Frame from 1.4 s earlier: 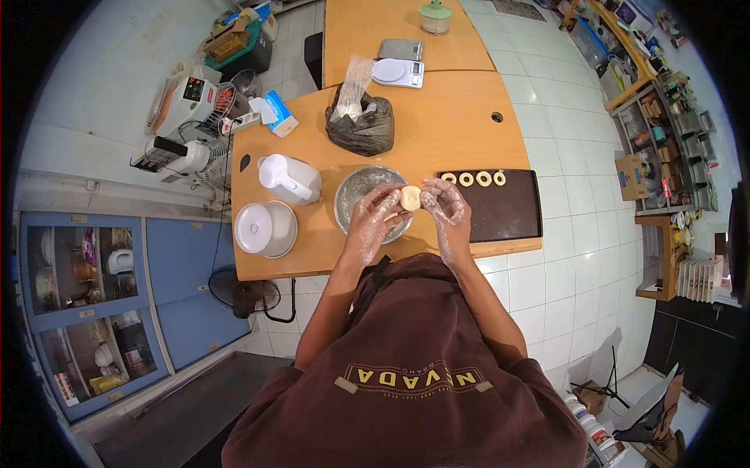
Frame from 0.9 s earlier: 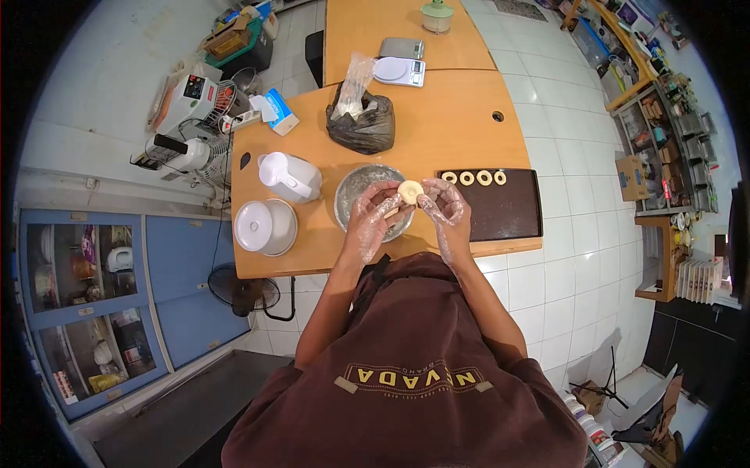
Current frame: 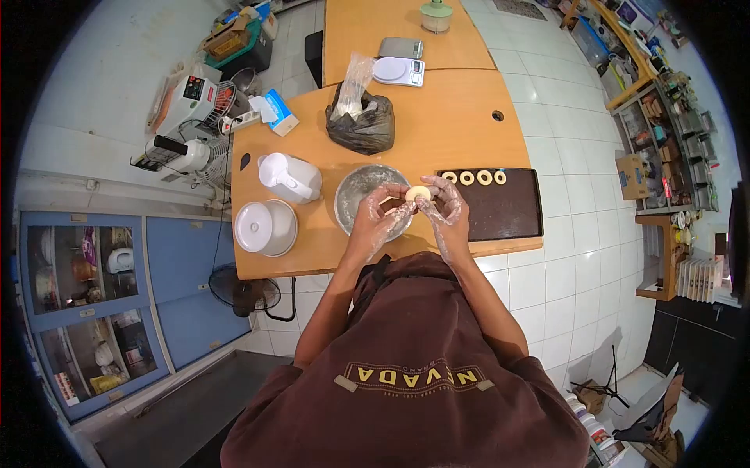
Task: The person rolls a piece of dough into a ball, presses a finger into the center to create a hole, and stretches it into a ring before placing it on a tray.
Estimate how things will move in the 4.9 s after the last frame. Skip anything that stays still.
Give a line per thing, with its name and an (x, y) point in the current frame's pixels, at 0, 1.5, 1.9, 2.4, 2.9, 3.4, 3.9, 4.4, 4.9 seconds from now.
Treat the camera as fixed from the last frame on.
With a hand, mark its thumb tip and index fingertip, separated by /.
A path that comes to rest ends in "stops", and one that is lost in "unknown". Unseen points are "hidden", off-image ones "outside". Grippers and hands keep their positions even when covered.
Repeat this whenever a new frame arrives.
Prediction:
left hand: (413, 206)/(410, 193) (401, 196)/(404, 186) (399, 191)/(404, 181) (395, 191)/(397, 180) (405, 200)/(405, 184) (411, 203)/(410, 191) (413, 204)/(411, 194) (409, 203)/(410, 197) (406, 202)/(405, 195)
right hand: (419, 200)/(424, 179) (428, 189)/(427, 178) (425, 192)/(426, 177) (432, 185)/(426, 174) (425, 191)/(426, 177) (417, 202)/(421, 182) stops

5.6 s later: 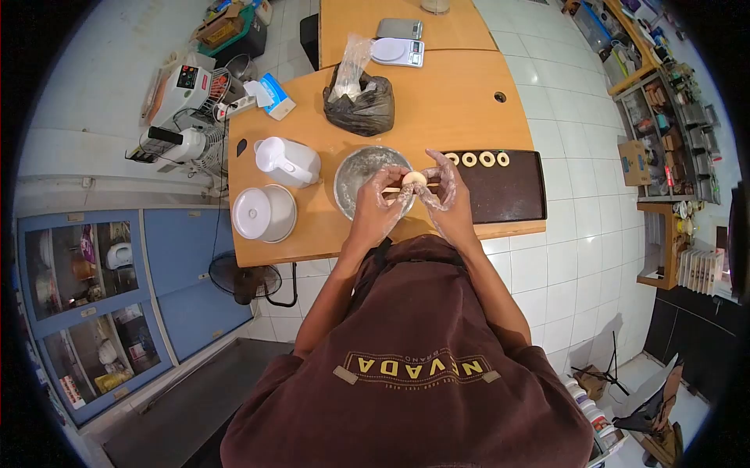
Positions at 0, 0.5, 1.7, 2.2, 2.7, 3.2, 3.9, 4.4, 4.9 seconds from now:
pale round piece of dough: (414, 180) (416, 179) (413, 177) (412, 182) (381, 178) (330, 175) (290, 176) (281, 192) (277, 197)
left hand: (412, 192)/(408, 174) (414, 189)/(408, 168) (409, 183)/(408, 174) (406, 188)/(406, 170) (377, 188)/(376, 175) (326, 185)/(324, 166) (287, 182)/(289, 172) (278, 196)/(283, 188) (270, 201)/(272, 180)
right hand: (416, 189)/(429, 153) (418, 186)/(429, 155) (415, 186)/(432, 150) (413, 192)/(428, 151) (386, 187)/(402, 150) (332, 180)/(346, 139) (290, 186)/(305, 148) (277, 199)/(295, 161) (280, 204)/(294, 164)

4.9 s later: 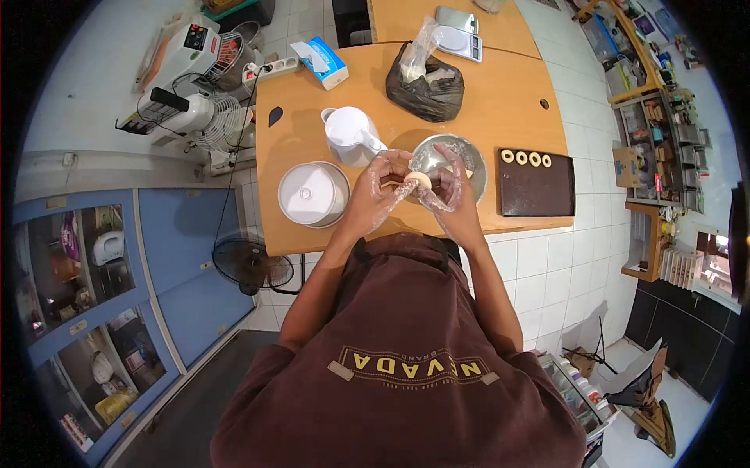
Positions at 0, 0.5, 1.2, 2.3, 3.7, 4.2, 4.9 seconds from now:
left hand: (413, 184)/(411, 159) (422, 179)/(422, 167) (426, 188)/(423, 157) (414, 179)/(412, 163) (414, 188)/(408, 174) (417, 190)/(413, 160) (418, 184)/(417, 165)

